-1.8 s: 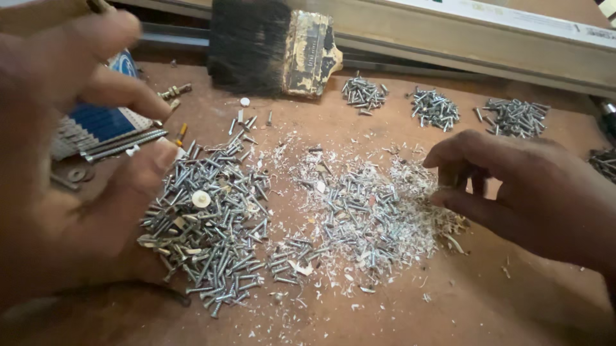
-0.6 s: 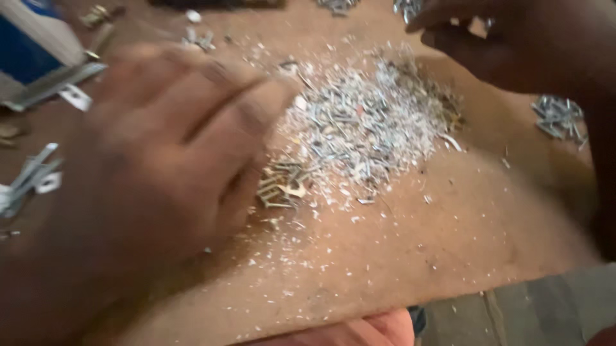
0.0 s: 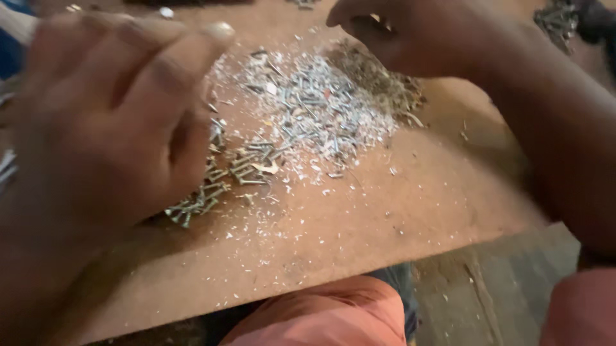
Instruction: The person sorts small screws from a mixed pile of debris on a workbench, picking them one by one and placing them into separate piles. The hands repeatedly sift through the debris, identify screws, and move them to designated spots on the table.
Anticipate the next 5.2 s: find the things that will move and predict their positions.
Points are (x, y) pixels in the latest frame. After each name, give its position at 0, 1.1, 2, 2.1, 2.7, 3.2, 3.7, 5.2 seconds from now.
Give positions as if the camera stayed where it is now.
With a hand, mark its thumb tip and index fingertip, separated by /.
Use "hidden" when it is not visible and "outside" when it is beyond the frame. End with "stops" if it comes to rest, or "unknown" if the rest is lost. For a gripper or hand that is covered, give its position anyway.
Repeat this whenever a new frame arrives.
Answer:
left hand: (178, 93)/(210, 50) (260, 109)/(277, 53) (265, 134)/(272, 65) (265, 137)/(274, 66) (268, 137)/(278, 71) (273, 137)/(279, 77) (272, 144)/(277, 88) (254, 170)/(260, 156)
right hand: (354, 32)/(340, 23) (376, 117)/(361, 103) (416, 70)/(392, 61) (409, 81)/(394, 83) (374, 140)/(373, 134) (403, 49)/(396, 55) (436, 37)/(402, 44) (364, 95)/(357, 91)

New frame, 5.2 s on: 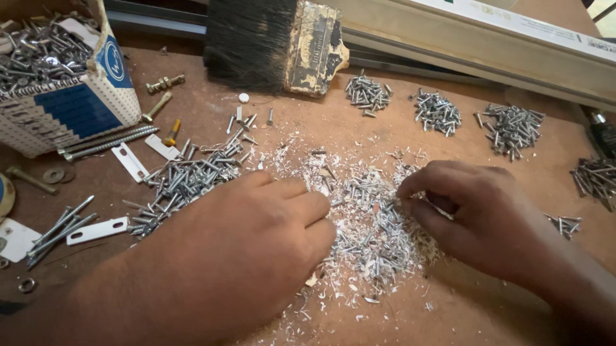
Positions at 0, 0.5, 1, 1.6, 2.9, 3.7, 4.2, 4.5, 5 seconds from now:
bunch of small silver screws: hidden hidden hidden (438, 196) (435, 196) hidden hidden hidden (403, 172)
left hand: (290, 270)/(299, 257) (301, 264)/(312, 249) (303, 261)/(318, 246) (300, 257)/(314, 243) (329, 262)/(322, 243) (298, 190)/(313, 165) (296, 195)/(310, 176) (306, 224)/(325, 204) (289, 207)/(295, 197)
right hand: (405, 203)/(398, 195) (401, 220)/(395, 210) (405, 225)/(399, 215) (442, 209)/(438, 199) (465, 186)/(428, 186) (349, 223)/(354, 214) (401, 174)/(406, 181) (360, 187)/(357, 178) (408, 178)/(413, 176)

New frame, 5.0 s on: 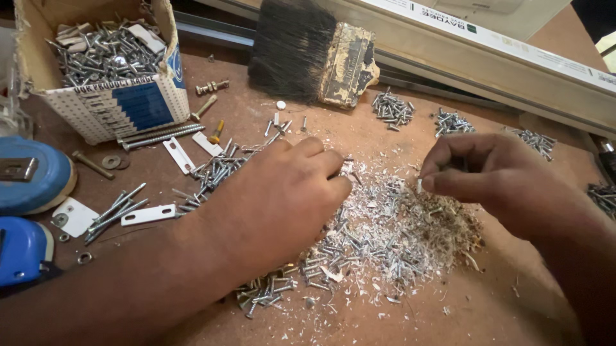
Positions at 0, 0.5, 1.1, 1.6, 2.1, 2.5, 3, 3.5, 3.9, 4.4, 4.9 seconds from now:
bunch of small silver screws: (421, 185) (435, 193) (410, 214) (437, 204) (434, 208) hidden hidden hidden hidden hidden hidden
left hand: (316, 208)/(323, 199) (325, 208)/(337, 194) (360, 212)/(386, 194) (317, 192)/(329, 187) (304, 201)/(309, 200) (319, 210)/(334, 177) (322, 207)/(325, 200) (337, 233)/(345, 222) (323, 229)/(337, 220) (316, 229)/(332, 209) (322, 189)/(352, 171)
right hand: (426, 190)/(430, 188) (450, 185)/(445, 193) (413, 190)/(388, 200) (423, 172)/(419, 192) (407, 179)/(401, 193) (403, 190)/(393, 204) (386, 219)/(378, 220) (390, 217)/(391, 210) (405, 207)/(409, 200) (403, 208)/(402, 198) (378, 231)/(382, 228)

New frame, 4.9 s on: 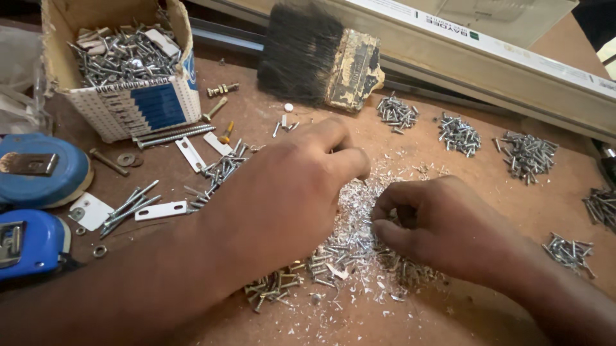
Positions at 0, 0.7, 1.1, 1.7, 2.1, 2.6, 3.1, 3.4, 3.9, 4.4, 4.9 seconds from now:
bunch of small silver screws: hidden hidden (387, 279) (389, 310) hidden hidden hidden hidden hidden hidden hidden
small silver screw: hidden hidden hidden hidden hidden hidden hidden hidden (374, 162) (364, 190) (355, 214)
left hand: (329, 189)/(358, 171) (375, 219)/(379, 201) (345, 177)/(342, 163) (348, 162)/(346, 153) (346, 153)/(352, 142) (344, 149)/(354, 139) (339, 149)/(356, 142) (348, 144)/(360, 125) (360, 166)/(374, 132) (369, 199)/(371, 183) (340, 217)/(337, 204)
right hand: (382, 232)/(386, 229) (368, 217)/(364, 219) (414, 300)/(361, 288) (379, 337)/(363, 341) (440, 264)/(426, 262) (417, 97)/(405, 89) (410, 94)/(393, 87) (423, 93)/(397, 88) (386, 175)/(384, 153) (384, 220)/(380, 196) (366, 226)/(370, 221)

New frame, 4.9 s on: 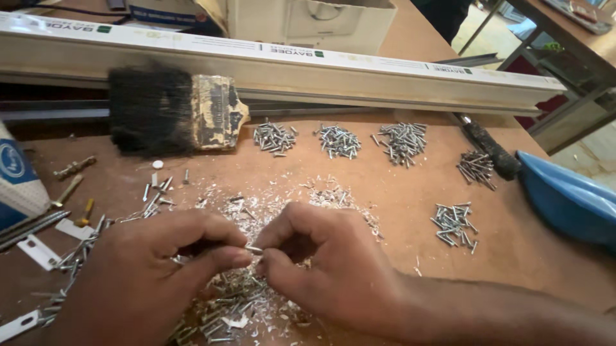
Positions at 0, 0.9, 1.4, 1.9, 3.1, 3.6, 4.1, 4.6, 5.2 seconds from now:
left hand: (239, 258)/(236, 244) (244, 259)/(231, 217) (224, 250)/(218, 216) (221, 243)/(220, 213) (226, 223)/(220, 202) (226, 220)/(219, 202) (222, 218)/(218, 196) (230, 223)/(228, 200) (241, 235)/(242, 211)
right hand: (266, 259)/(271, 251) (334, 178)/(329, 167) (420, 125)/(414, 115) (452, 126)/(445, 117) (371, 204)/(367, 199) (348, 217)/(348, 213) (363, 220)/(357, 213) (369, 208)/(358, 203) (324, 258)/(324, 253)

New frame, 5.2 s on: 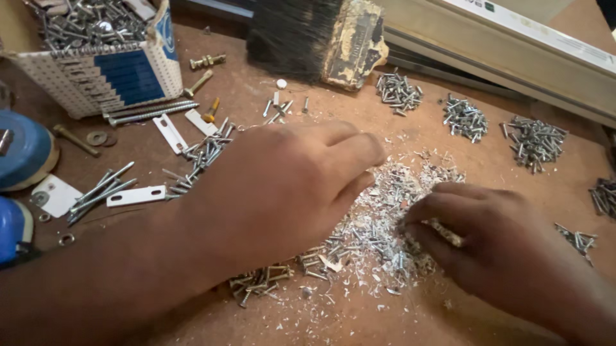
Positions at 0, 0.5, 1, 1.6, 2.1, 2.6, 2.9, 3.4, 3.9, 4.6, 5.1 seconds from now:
short silver screw: hidden hidden hidden hidden (436, 216) (466, 198) (482, 188) (506, 173) hidden hidden hidden
thin silver screw: hidden hidden hidden hidden hidden hidden hidden hidden (449, 181) (468, 175) (467, 175)
left hand: (368, 182)/(376, 158) (361, 194)/(360, 173) (359, 194)/(365, 172) (357, 199)/(353, 184) (355, 199)/(354, 179) (350, 200)/(349, 181) (352, 202)/(345, 187) (348, 201)/(345, 182) (351, 201)/(346, 185) (345, 205)/(340, 184) (340, 205)/(335, 185)
right hand: (409, 234)/(408, 229) (421, 235)/(416, 228) (417, 230)/(408, 220) (429, 217)/(425, 215) (471, 202)/(424, 200) (471, 205)/(458, 195) (441, 221)/(433, 212) (504, 151)/(487, 163) (460, 179)/(457, 172) (488, 178)/(488, 174) (467, 180)/(478, 179)

